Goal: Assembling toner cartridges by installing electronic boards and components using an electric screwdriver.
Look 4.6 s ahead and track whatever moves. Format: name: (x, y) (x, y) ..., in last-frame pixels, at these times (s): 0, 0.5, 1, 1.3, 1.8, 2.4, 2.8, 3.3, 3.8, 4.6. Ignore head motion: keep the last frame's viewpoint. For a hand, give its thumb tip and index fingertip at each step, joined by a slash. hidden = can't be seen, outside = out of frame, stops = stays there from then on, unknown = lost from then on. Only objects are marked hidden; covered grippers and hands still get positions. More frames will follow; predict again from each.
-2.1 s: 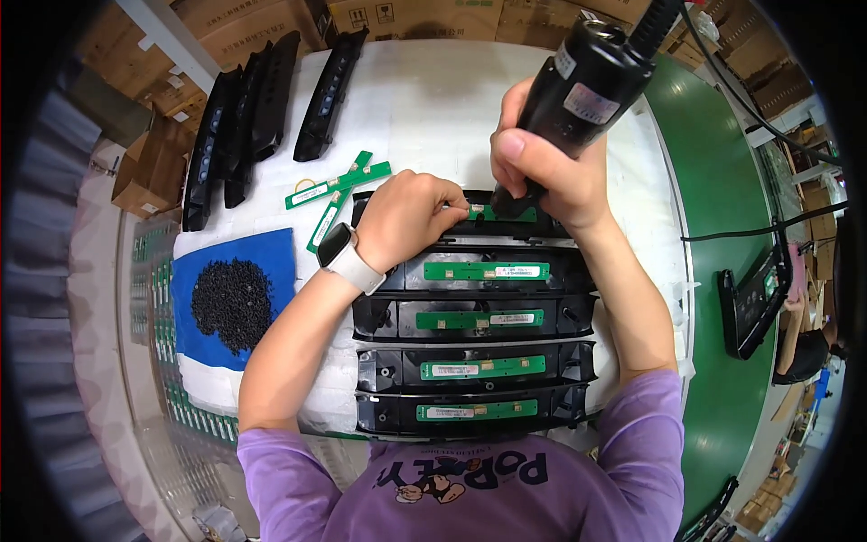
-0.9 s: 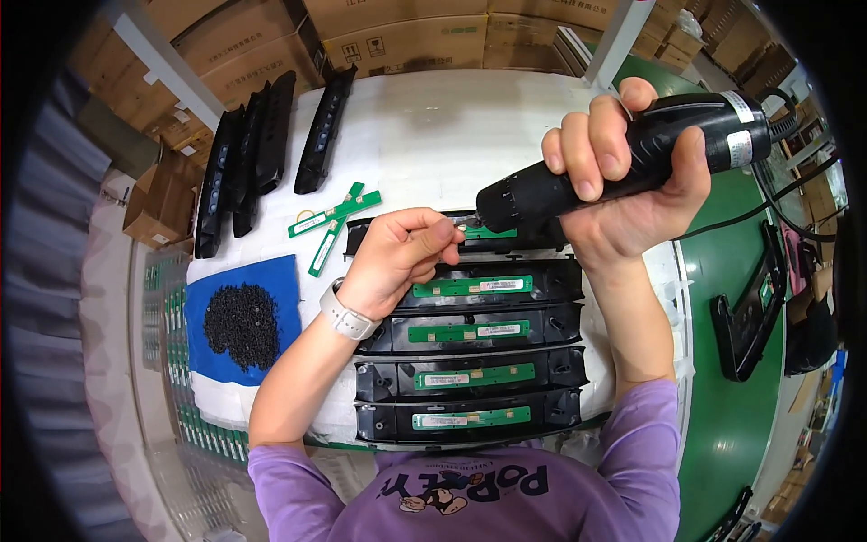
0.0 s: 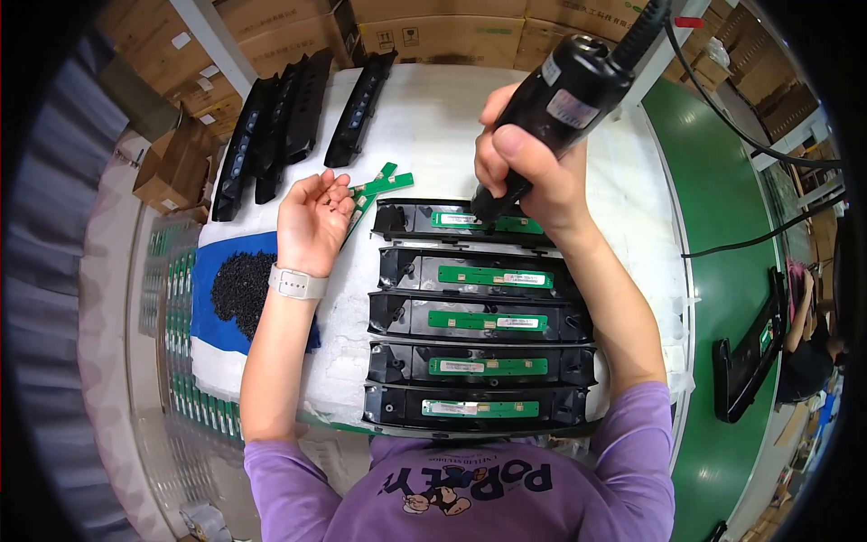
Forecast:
black electric screwdriver: (555, 115) (539, 127) (508, 138) (618, 150) (637, 186) (629, 190) (645, 148) (613, 143) (613, 149) (664, 206)
left hand: (314, 172)/(329, 172) (354, 183)/(366, 174) (387, 198)/(403, 206) (424, 215)/(434, 218) (437, 223)/(457, 236) (439, 221)/(463, 242) (388, 209)/(399, 194) (391, 211)/(405, 197) (398, 205)/(414, 207) (446, 228)/(460, 259)
right hand: (496, 133)/(487, 115) (479, 148)/(478, 131) (437, 185)/(451, 169) (639, 125)/(603, 89) (674, 186)/(629, 127) (654, 185)/(617, 138) (600, 152)/(589, 133) (570, 151)/(567, 139) (558, 165)/(567, 156) (709, 200)/(670, 144)

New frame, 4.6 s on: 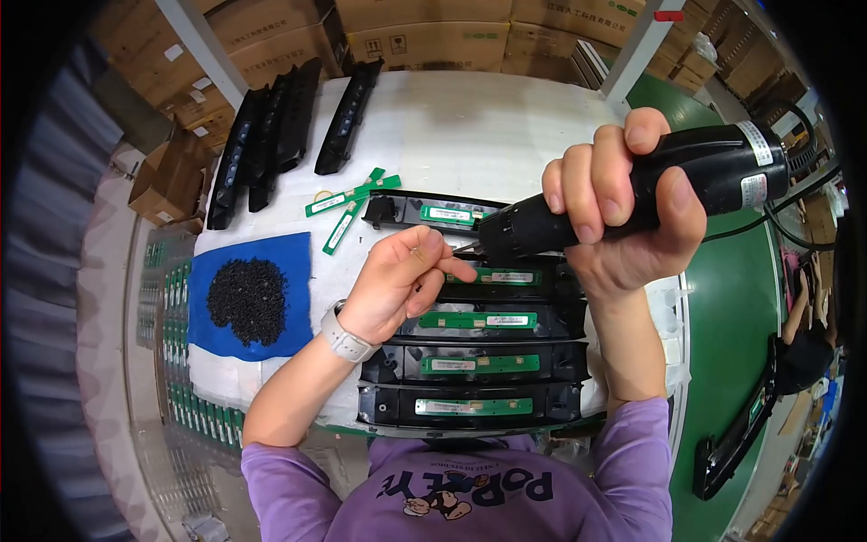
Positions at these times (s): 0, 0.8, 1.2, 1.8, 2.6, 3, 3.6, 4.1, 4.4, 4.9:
black electric screwdriver: (639, 190) (613, 203) (479, 104) (478, 109) (420, 116) (606, 161) (630, 194) (616, 200) (623, 189) (612, 202)
left hand: (433, 228)/(448, 258) (435, 229)/(448, 281) (342, 192)/(358, 175) (356, 188)/(380, 181) (361, 190)/(382, 183) (396, 213)/(404, 211) (441, 242)/(453, 249) (445, 249)/(458, 252) (468, 272)/(468, 258) (458, 296)/(464, 285)
right hand: (686, 180)/(642, 128) (654, 208)/(603, 160) (438, 109)/(438, 97) (438, 114)/(438, 105) (372, 146)/(390, 146) (641, 151)/(594, 114) (659, 169)/(623, 124) (664, 191)/(605, 137) (633, 176)/(587, 149) (557, 222)/(556, 189)

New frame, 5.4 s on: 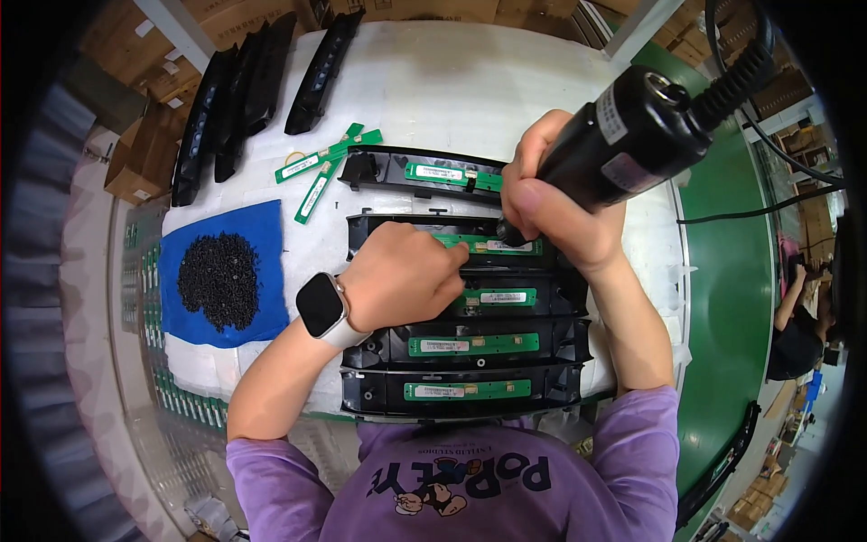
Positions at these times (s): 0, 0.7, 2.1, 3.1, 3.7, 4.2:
black electric screwdriver: (607, 152) (631, 258) (664, 224) (540, 128) (648, 171) (664, 187)
left hand: (451, 271)/(453, 260) (431, 200)/(481, 218) (464, 272)/(464, 263) (385, 170)/(401, 180) (440, 217)/(437, 219) (442, 219)/(453, 241)
right hand: (514, 190)/(533, 165) (648, 294)/(618, 196) (742, 211)/(706, 158) (441, 178)/(460, 153) (746, 160)/(673, 90) (752, 195)/(672, 100)

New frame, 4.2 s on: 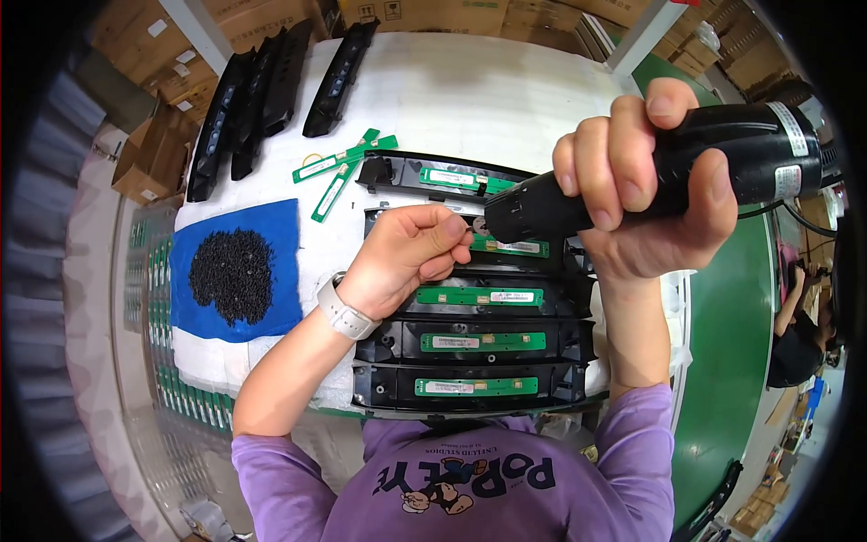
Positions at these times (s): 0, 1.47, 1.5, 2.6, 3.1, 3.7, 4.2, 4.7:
black electric screwdriver: (657, 173) (473, 154) (473, 154) (617, 139) (604, 139) (608, 139) (594, 148) (684, 185)
left hand: (456, 217)/(466, 238) (373, 154)/(393, 156) (372, 153)/(392, 155) (447, 210)/(450, 229) (468, 226)/(470, 232) (474, 218)/(475, 232) (472, 237)/(480, 230) (234, 264)/(221, 267)
right hand: (734, 177)/(661, 100) (380, 219)/(402, 188) (377, 220)/(397, 189) (698, 109)/(635, 62) (662, 75)/(615, 56) (680, 77)/(630, 56) (668, 71)/(625, 60) (660, 187)/(637, 158)

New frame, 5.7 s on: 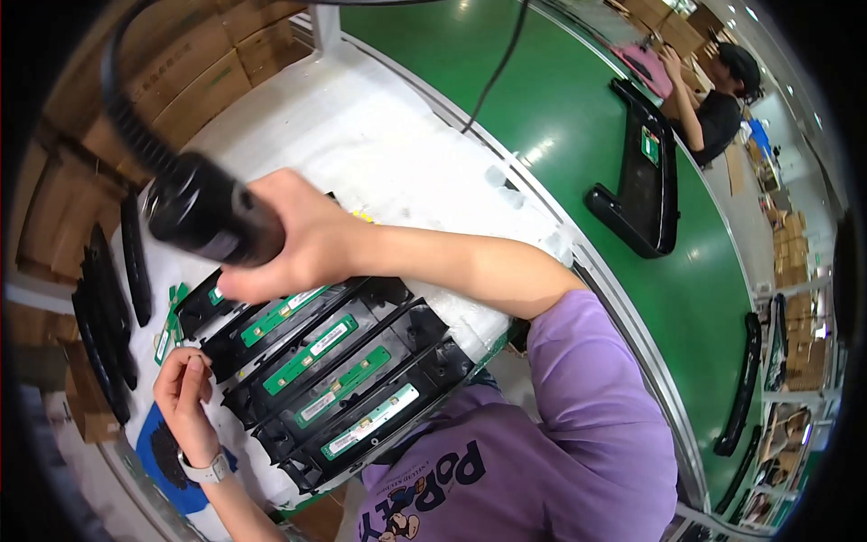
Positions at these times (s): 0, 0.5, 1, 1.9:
black electric screwdriver: (224, 224) (328, 140) (304, 215) (250, 297)
left hand: (195, 358)/(203, 363) (273, 345)/(284, 347) (294, 348)/(302, 345) (309, 407)/(305, 401)
right hand: (233, 297)/(237, 260) (258, 145)/(252, 168) (354, 102)/(250, 149) (245, 358)/(239, 289)

